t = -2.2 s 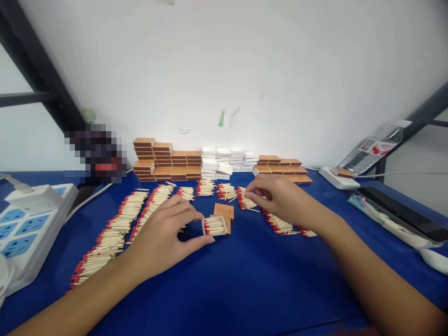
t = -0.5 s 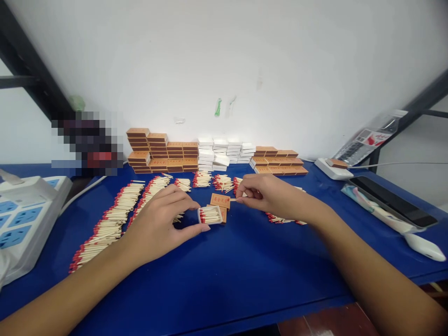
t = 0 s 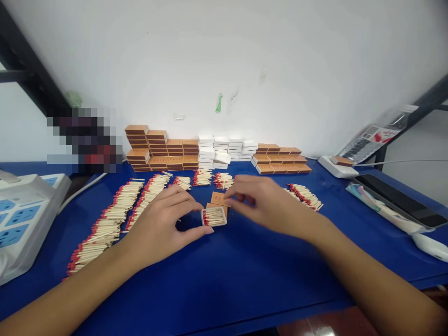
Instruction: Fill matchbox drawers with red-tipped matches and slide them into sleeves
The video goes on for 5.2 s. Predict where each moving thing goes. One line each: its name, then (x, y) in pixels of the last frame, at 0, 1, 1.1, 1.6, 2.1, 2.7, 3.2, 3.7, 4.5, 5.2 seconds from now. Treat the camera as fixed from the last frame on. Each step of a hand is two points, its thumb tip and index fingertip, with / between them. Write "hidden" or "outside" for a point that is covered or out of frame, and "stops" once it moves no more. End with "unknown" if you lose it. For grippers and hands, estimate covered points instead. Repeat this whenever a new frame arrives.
red-tipped match: hidden (246, 197) (246, 196) (246, 197) (232, 199) hidden hidden hidden hidden hidden
red-tipped match: hidden hidden hidden hidden hidden hidden (252, 205) (257, 211) (245, 198) (216, 216)
right hand: (230, 199)/(229, 204) (250, 196)/(247, 199) (249, 196)/(246, 198) (250, 195)/(248, 200) (233, 199)/(238, 203) (230, 195)/(230, 199) (247, 194)/(250, 197) (258, 213)/(260, 211) (249, 199)/(250, 201) (225, 216)/(225, 221)

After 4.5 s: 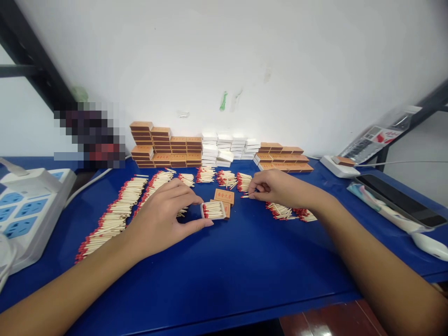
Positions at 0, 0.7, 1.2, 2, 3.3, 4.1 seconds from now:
red-tipped match: (248, 196) (220, 212) (221, 212) hidden hidden hidden
red-tipped match: hidden hidden hidden hidden (227, 204) (246, 206)
right hand: (251, 196)/(252, 199) (228, 212)/(228, 217) (232, 208)/(228, 214) (258, 193)/(258, 196) (232, 204)/(236, 209) (248, 205)/(247, 200)

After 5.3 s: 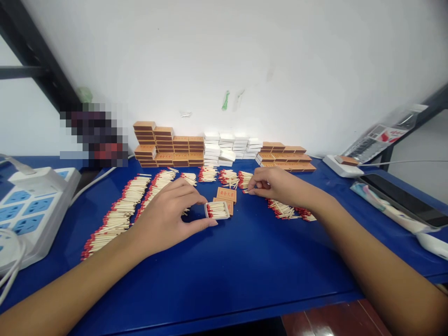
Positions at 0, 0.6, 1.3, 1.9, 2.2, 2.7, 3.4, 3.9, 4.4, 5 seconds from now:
red-tipped match: (248, 190) (222, 207) (221, 214) hidden hidden hidden hidden hidden hidden hidden
red-tipped match: hidden hidden hidden hidden (248, 190) (248, 193) (244, 194) (222, 204) (224, 203) (226, 200)
right hand: (250, 191)/(251, 194) (227, 206)/(229, 210) (225, 214)/(229, 219) (252, 186)/(255, 187) (249, 190)/(248, 191) (250, 192)/(253, 194) (247, 192)/(252, 196) (225, 206)/(229, 210) (227, 202)/(231, 208) (224, 203)/(224, 203)

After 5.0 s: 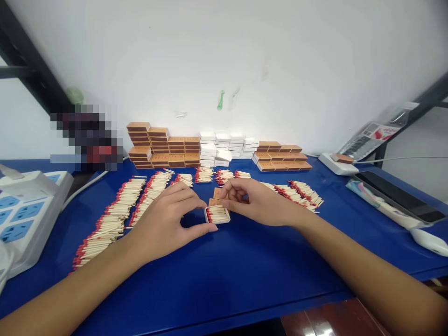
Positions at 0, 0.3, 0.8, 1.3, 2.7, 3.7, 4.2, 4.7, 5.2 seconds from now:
right hand: (220, 204)/(220, 204) (218, 204)/(220, 208) (250, 185)/(250, 187) (249, 185)/(253, 189) (248, 194)/(253, 196) (245, 195)/(251, 198) (246, 194)/(249, 198) (248, 200)/(251, 201) (245, 194)/(249, 198)

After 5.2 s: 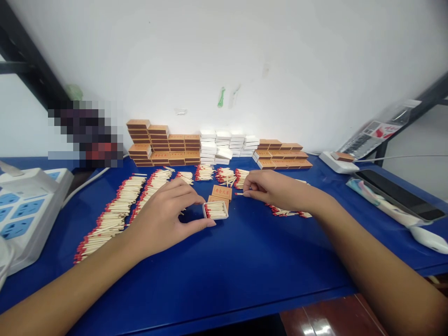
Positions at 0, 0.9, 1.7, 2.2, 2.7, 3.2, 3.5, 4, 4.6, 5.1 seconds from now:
white matchbox drawer filled with matches: (216, 210) (216, 211) (214, 207) (206, 190) (204, 189) (207, 191) (207, 191) (204, 187) (207, 193) hidden
orange matchbox sleeve: (224, 203) (224, 203) (224, 203) (214, 208) (228, 195) (229, 190) (228, 189) (227, 186) (224, 190) (210, 219)
red-tipped match: (242, 194) (219, 213) hidden hidden hidden hidden hidden hidden hidden hidden
left hand: (215, 221)/(207, 206) (215, 223)/(207, 208) (211, 216)/(202, 205) (203, 199)/(192, 189) (200, 198)/(191, 188) (203, 200)/(193, 191) (203, 199)/(194, 192) (201, 193)/(192, 187) (207, 202)/(196, 189) (214, 254)/(207, 201)
right hand: (245, 192)/(250, 196) (224, 211)/(228, 216) (230, 192)/(234, 196) (217, 216)/(225, 205) (234, 209)/(237, 193) (235, 204)/(237, 188) (234, 200)/(236, 186) (234, 198)/(232, 181) (232, 204)/(227, 182) (223, 231)/(210, 204)

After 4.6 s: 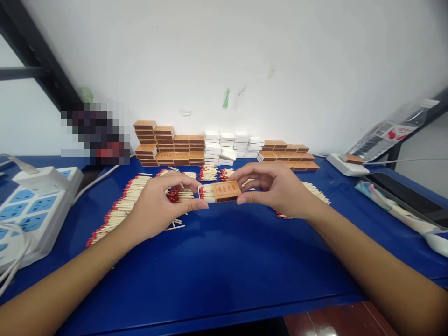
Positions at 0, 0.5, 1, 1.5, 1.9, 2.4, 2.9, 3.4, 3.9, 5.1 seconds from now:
orange matchbox sleeve: (227, 190) (212, 219) (271, 144) (297, 142) (296, 145) (295, 144) (291, 141) stops
empty white matchbox drawer: hidden hidden hidden hidden hidden hidden hidden (238, 143) (218, 223) (222, 221)
left hand: (210, 202)/(200, 189) (216, 254)/(211, 201) (210, 207)/(202, 188) (205, 203)/(203, 197) (206, 203)/(204, 198) (206, 203)/(203, 198) (208, 205)/(205, 202) (208, 204)/(203, 201) (214, 229)/(210, 215) (213, 232)/(210, 220)
right hand: (235, 205)/(230, 183) (226, 231)/(213, 204) (273, 153)/(273, 142) (297, 144)/(301, 139) (293, 148)/(296, 143) (287, 145)/(294, 143) (240, 148)/(239, 152) (237, 149)/(241, 153) (235, 208)/(236, 209) (246, 192)/(252, 194)

